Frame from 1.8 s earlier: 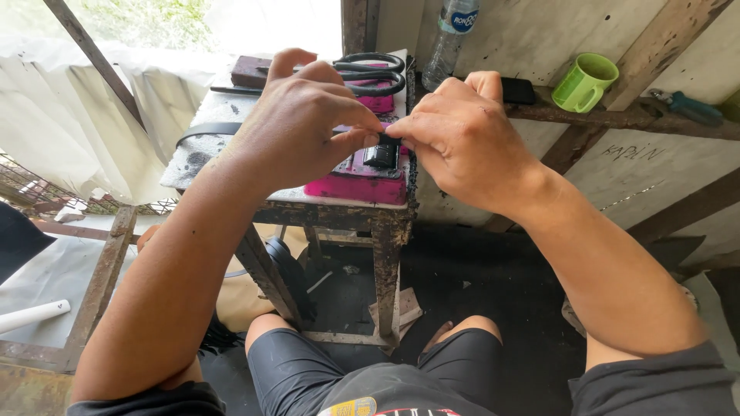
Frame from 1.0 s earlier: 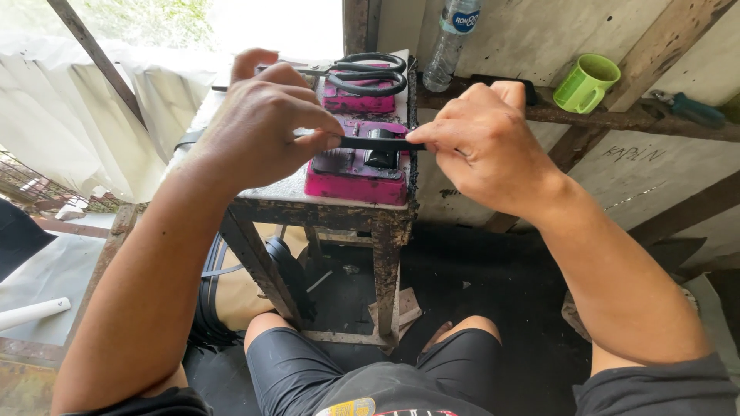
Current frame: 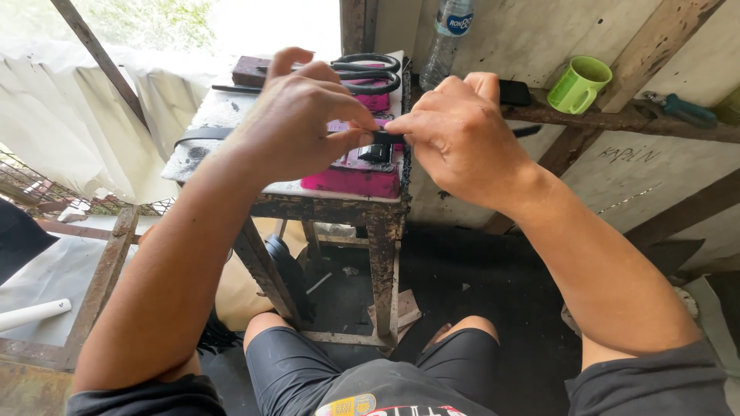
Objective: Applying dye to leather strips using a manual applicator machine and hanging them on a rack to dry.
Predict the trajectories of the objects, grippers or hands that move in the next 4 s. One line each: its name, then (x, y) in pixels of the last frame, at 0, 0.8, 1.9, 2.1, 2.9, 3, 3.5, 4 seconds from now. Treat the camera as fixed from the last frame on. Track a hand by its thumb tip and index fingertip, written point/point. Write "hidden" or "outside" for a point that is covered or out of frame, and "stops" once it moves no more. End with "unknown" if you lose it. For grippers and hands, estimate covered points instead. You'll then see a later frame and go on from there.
black leather strip: (386, 138) (360, 139) (377, 139) (342, 137) (362, 139) (376, 139) (425, 141) (415, 139)
left hand: (373, 140)/(372, 132) (321, 133)/(319, 141) (358, 141)/(357, 136) (292, 142)/(292, 137) (308, 134)/(305, 138) (323, 135)/(320, 138) (370, 133)/(366, 135) (380, 131)/(378, 127)
right hand: (413, 127)/(388, 130) (434, 132)/(404, 142) (413, 131)/(389, 135) (410, 127)/(384, 132) (441, 133)/(418, 140) (456, 133)/(434, 141) (501, 139)/(482, 141) (465, 128)/(436, 129)

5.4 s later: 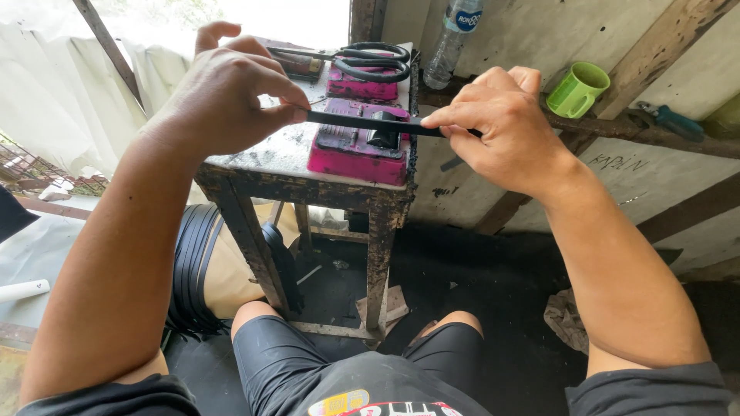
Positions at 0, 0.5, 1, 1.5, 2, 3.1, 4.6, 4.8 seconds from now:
black leather strip: (368, 124) (429, 131) (444, 132) (426, 135) (346, 120) (430, 132) (407, 129) (369, 117)
left hand: (310, 116)/(306, 116) (373, 122)/(369, 121) (392, 122)/(388, 119) (405, 129)/(405, 125) (279, 115)/(280, 109) (370, 121)/(369, 120) (373, 125)/(373, 121) (312, 116)/(311, 112)
right hand: (451, 127)/(427, 129) (508, 137)/(488, 136) (518, 130)/(490, 134) (451, 130)/(432, 121) (429, 124)/(406, 125) (514, 137)/(494, 139) (441, 122)/(419, 118) (434, 117)/(414, 113)

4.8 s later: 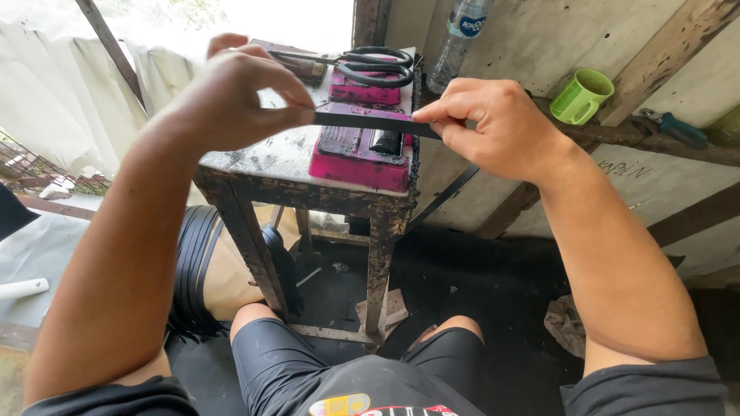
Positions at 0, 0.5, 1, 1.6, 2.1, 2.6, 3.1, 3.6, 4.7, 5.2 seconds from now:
black leather strip: (370, 122) (352, 125) (427, 133) (462, 139) (473, 140) (426, 127) (373, 122) (416, 129) (484, 139) (485, 132)
left hand: (313, 121)/(312, 117) (290, 117)/(288, 116) (362, 119)/(359, 121) (393, 119)/(390, 121) (406, 118)/(403, 119) (379, 124)/(377, 121) (304, 114)/(302, 117) (350, 120)/(349, 124) (400, 115)/(400, 110) (400, 108)/(399, 105)
right hand: (436, 124)/(415, 119) (425, 128)/(400, 126) (493, 137)/(470, 135) (522, 143)/(501, 137) (496, 128)/(468, 130) (458, 125)/(434, 119) (423, 125)/(398, 119) (465, 130)/(440, 129) (506, 138)/(486, 132) (486, 119)/(454, 115)

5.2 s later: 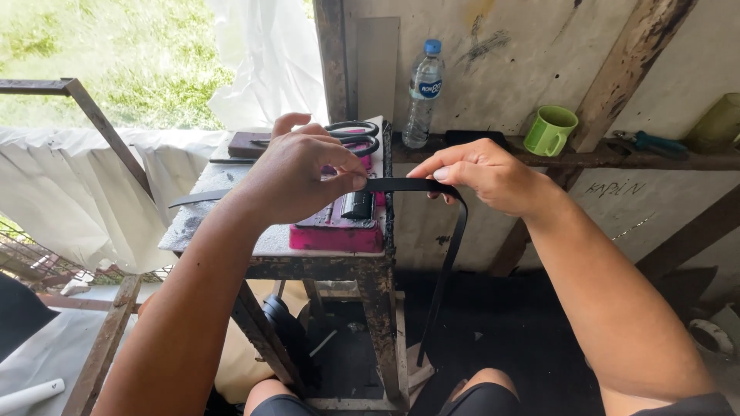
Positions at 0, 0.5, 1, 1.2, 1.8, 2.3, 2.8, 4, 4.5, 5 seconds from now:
black leather strip: (445, 190) (391, 192) (358, 194) (356, 197) (442, 195) (491, 220) (473, 236) (458, 240) (484, 245) (485, 250)
left hand: (362, 181)/(362, 177) (355, 190)/(355, 185) (285, 201)/(285, 204) (287, 202)/(288, 202) (358, 199)/(356, 199) (370, 185)/(371, 190) (386, 192)/(383, 196) (313, 196)/(312, 202) (357, 194)/(352, 192) (364, 191)/(362, 191)
right hand: (445, 177)/(416, 177) (402, 185)/(381, 185) (396, 187)/(370, 187) (396, 189)/(371, 191) (460, 188)/(441, 191) (476, 184)/(451, 181) (433, 192)/(412, 189) (431, 189)/(410, 193) (469, 193)/(451, 188) (442, 195)/(422, 188)

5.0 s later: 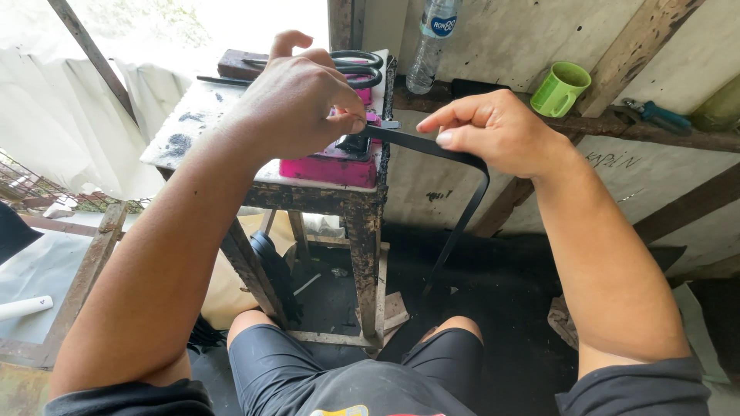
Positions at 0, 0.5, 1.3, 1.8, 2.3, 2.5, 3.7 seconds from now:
black leather strip: (478, 196) (463, 185) (463, 191) (502, 200) (509, 200) (528, 195) (534, 223)
left hand: (362, 123)/(360, 124) (324, 117)/(326, 115) (308, 124)/(305, 128) (356, 122)/(354, 121) (354, 121)/(350, 124) (374, 122)/(372, 124) (427, 123)/(431, 124)
right hand: (443, 136)/(423, 127) (446, 129)/(426, 122) (445, 132)/(426, 127) (497, 132)/(479, 129) (509, 134)/(492, 131) (533, 132)/(515, 134) (560, 169)/(542, 160)

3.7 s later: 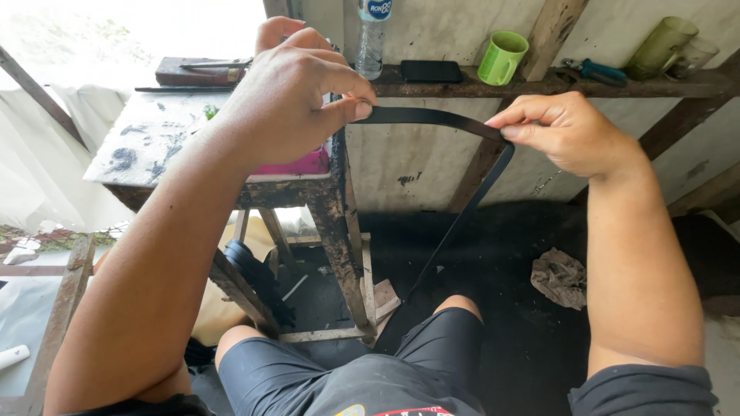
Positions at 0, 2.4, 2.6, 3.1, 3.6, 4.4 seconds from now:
black leather strip: (486, 185) outside outside outside outside hidden
right hand: (504, 132)/(488, 126) outside outside outside unknown

